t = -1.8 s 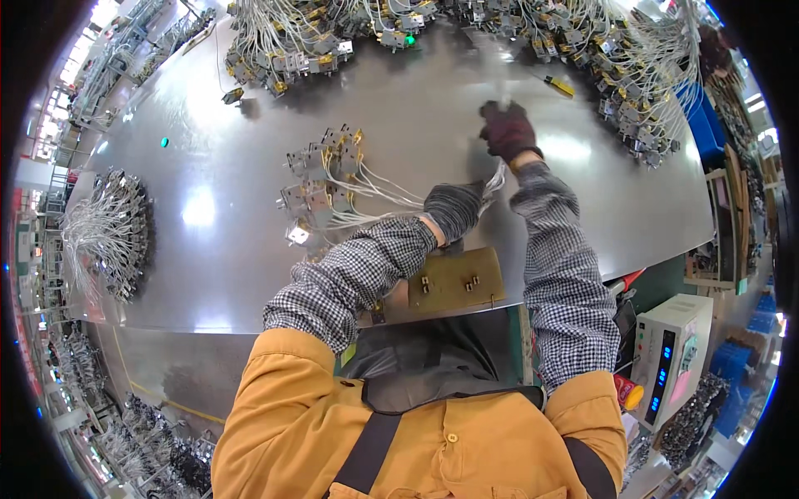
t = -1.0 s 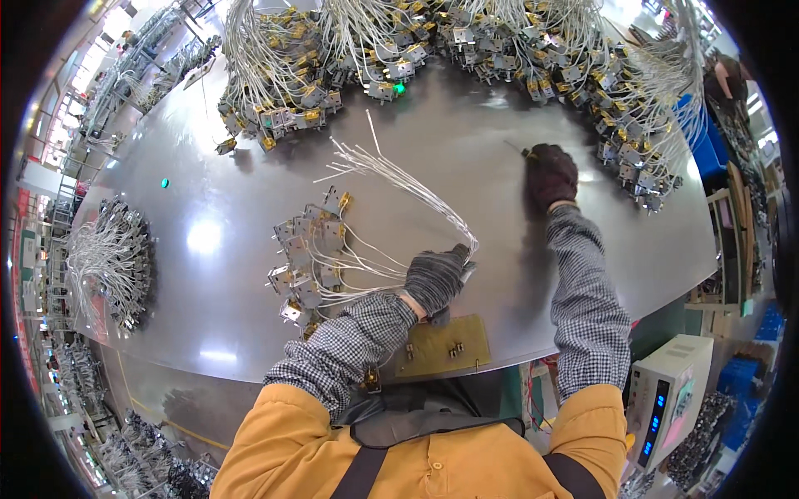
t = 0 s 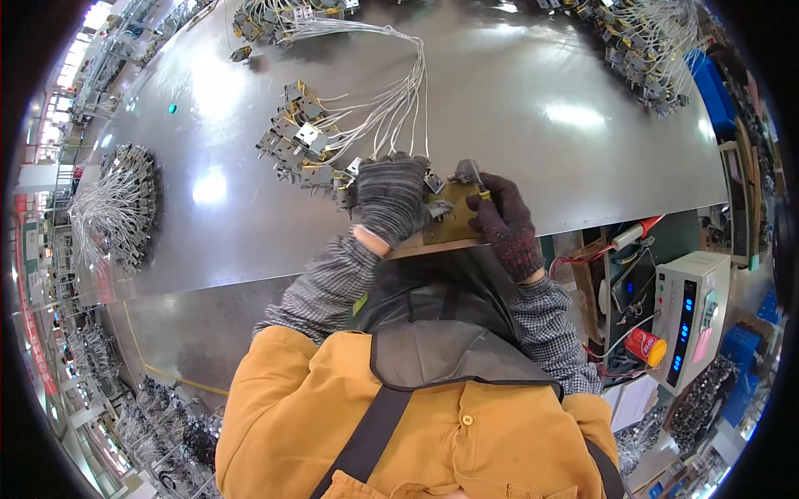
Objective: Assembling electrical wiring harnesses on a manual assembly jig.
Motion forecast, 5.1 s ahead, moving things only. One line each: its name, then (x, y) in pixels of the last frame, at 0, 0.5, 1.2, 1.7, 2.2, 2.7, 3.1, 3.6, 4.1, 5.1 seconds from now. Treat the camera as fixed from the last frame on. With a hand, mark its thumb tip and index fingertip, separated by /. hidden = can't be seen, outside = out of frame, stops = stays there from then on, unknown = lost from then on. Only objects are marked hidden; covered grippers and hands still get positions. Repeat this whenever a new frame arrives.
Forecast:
bundle of white wires with metal switches: (365, 122) (372, 130) (380, 134) (379, 135) (380, 132) (381, 131) (384, 130) stops
small yellow-handled screwdriver: (482, 190) (472, 194) (472, 214) (472, 217) (460, 229) (448, 240) (479, 205) (479, 204) (473, 216) (461, 236)
left hand: (443, 203)/(423, 164) (447, 206)/(434, 168) (449, 221)/(446, 190) (456, 228)/(452, 193) (459, 227)/(458, 193) (395, 234)/(411, 187) (420, 233)/(431, 190) (424, 218)/(431, 192) (456, 235)/(450, 195) (450, 235)/(459, 184)
right hand: (485, 201)/(484, 181) (474, 201)/(471, 180) (479, 224)/(475, 210) (482, 230)/(476, 216) (484, 223)/(480, 216) (456, 248)/(449, 231) (480, 218)/(473, 197) (482, 213)/(475, 195) (479, 231)/(475, 215) (474, 245)/(468, 231)

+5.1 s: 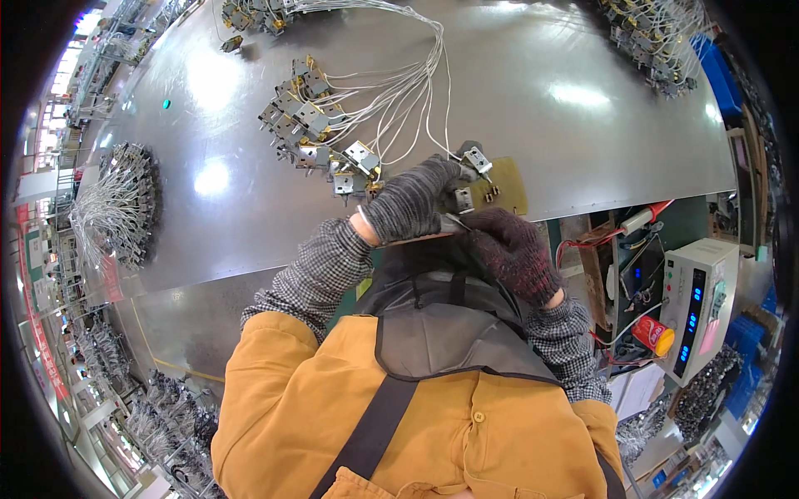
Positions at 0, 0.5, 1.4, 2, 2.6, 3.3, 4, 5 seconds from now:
small yellow-handled screwdriver: (463, 225) (473, 201) (492, 200) (481, 201) (470, 202) (498, 185) hidden (458, 213)
left hand: (454, 220)/(462, 167) (387, 179)/(382, 149) (439, 213)/(450, 180) (469, 219)/(453, 178) (429, 200)/(422, 145) (447, 195)/(434, 167) (457, 216)/(445, 179) (400, 208)/(413, 164)
right hand: (478, 231)/(471, 216) (484, 211)/(476, 191) (499, 207)/(499, 193) (488, 214)/(483, 201) (482, 216)/(478, 203) (504, 195)/(502, 182) (477, 216)/(472, 199) (476, 224)/(470, 208)

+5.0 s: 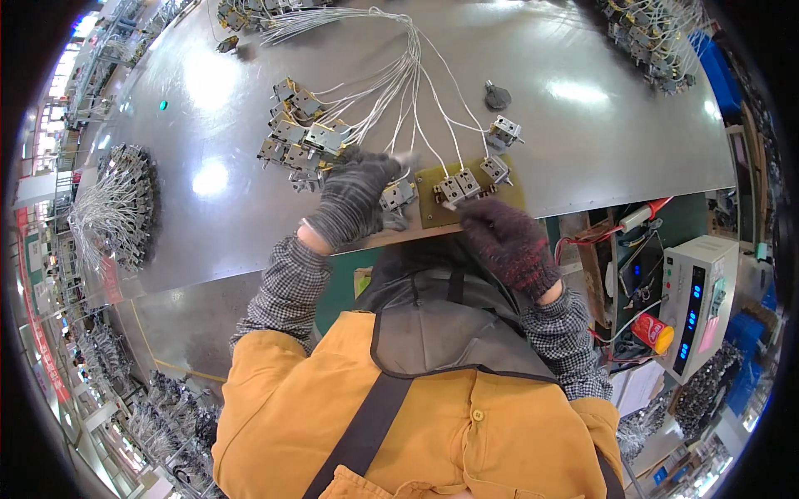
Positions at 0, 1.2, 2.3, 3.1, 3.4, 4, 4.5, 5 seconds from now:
left hand: (399, 207)/(411, 162) (457, 214)/(441, 178) (420, 198)/(420, 157) (442, 212)/(442, 178) (451, 214)/(443, 178) (441, 209)/(435, 165) (390, 207)/(404, 167) (427, 193)/(428, 164)
right hand: (475, 222)/(469, 206) (475, 212)/(469, 196) (459, 226)/(453, 211) (477, 209)/(471, 196) (477, 216)/(471, 196) (473, 215)/(466, 199) (440, 228)/(431, 212) (482, 200)/(472, 185)

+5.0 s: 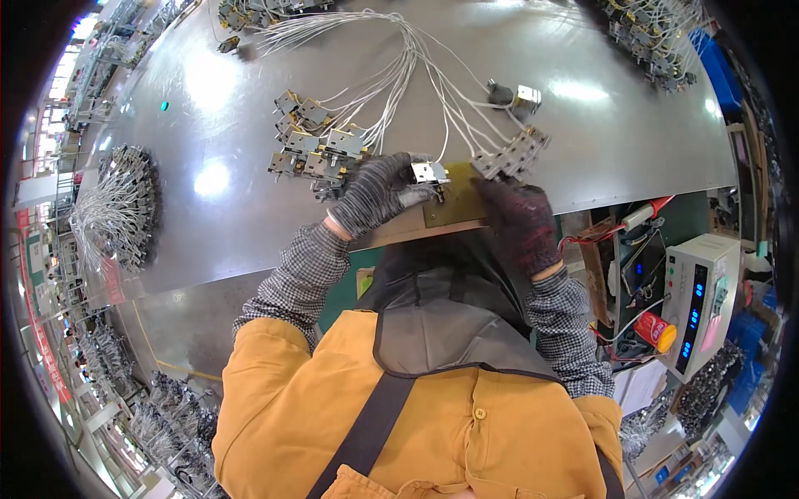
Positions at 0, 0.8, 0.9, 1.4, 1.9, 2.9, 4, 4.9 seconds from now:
bundle of white wires with metal switches: (402, 104) (406, 110) (406, 111) (407, 110) (409, 108) (422, 109) stops
small yellow-handled screwdriver: hidden (468, 190) hidden hidden hidden (501, 184) hidden hidden
left hand: (431, 193)/(432, 164) (439, 210)/(442, 177) (446, 210)/(445, 173) (455, 211)/(449, 176) (463, 217)/(454, 173) (442, 198)/(439, 174) (464, 207)/(450, 175) (406, 203)/(399, 163)
right hand: (485, 200)/(476, 185) (483, 207)/(478, 192) (483, 212)/(477, 195) (479, 215)/(474, 195) (481, 210)/(472, 192) (505, 195)/(502, 178) (482, 213)/(473, 195) (481, 216)/(474, 202)

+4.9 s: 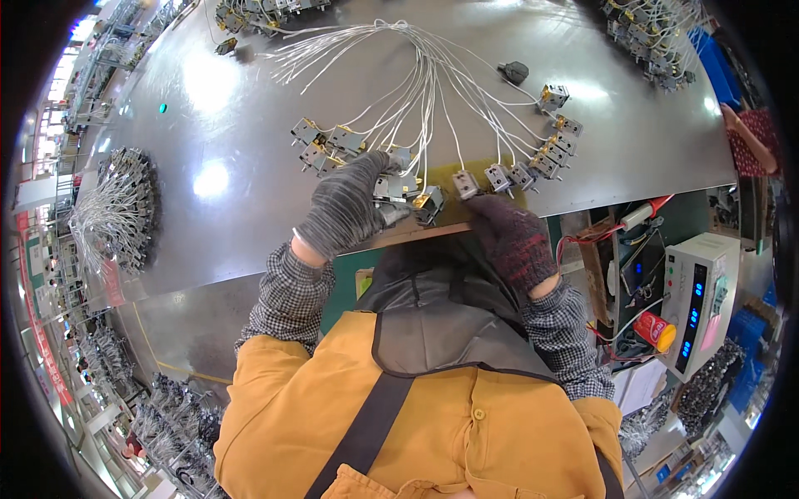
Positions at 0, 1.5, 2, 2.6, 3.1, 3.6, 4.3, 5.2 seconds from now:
small yellow-handled screwdriver: hidden (499, 186) hidden hidden (456, 211) (484, 189) hidden hidden
left hand: (404, 205)/(396, 166) (439, 199)/(441, 173) (447, 212)/(448, 175) (469, 216)/(454, 179) (426, 227)/(437, 167) (431, 208)/(437, 172) (453, 219)/(447, 185) (460, 205)/(457, 179)
right hand: (478, 217)/(471, 203) (508, 192)/(505, 180) (483, 212)/(476, 194) (484, 216)/(477, 196) (471, 223)/(462, 209) (493, 202)/(488, 187) (476, 212)/(471, 196) (479, 202)/(474, 192)

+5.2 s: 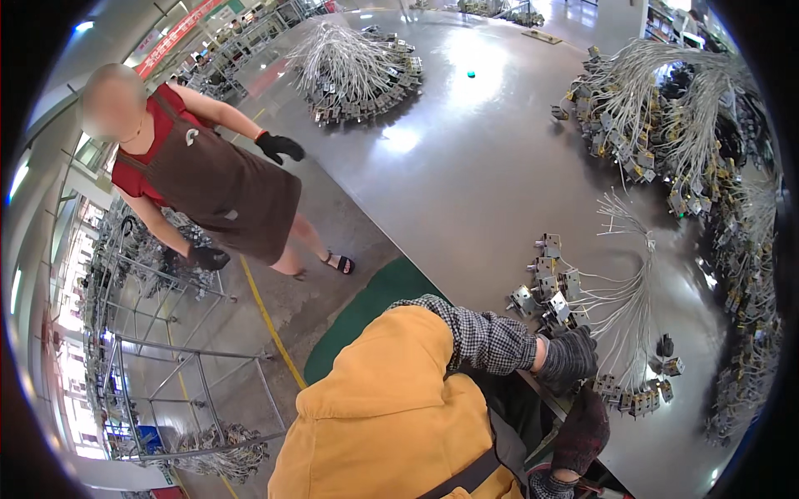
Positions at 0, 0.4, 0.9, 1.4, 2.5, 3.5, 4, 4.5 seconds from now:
left hand: (556, 385)/(573, 370) (561, 387)/(575, 370) (547, 384)/(572, 368) (569, 355)/(593, 342) (588, 373)/(603, 349) (560, 381)/(572, 364) (558, 381)/(576, 369) (563, 372)/(572, 359)
right hand: (580, 399)/(583, 391) (582, 400)/(586, 392) (562, 406)/(565, 393) (565, 403)/(572, 390) (559, 400)/(569, 385) (576, 413)/(584, 404) stops

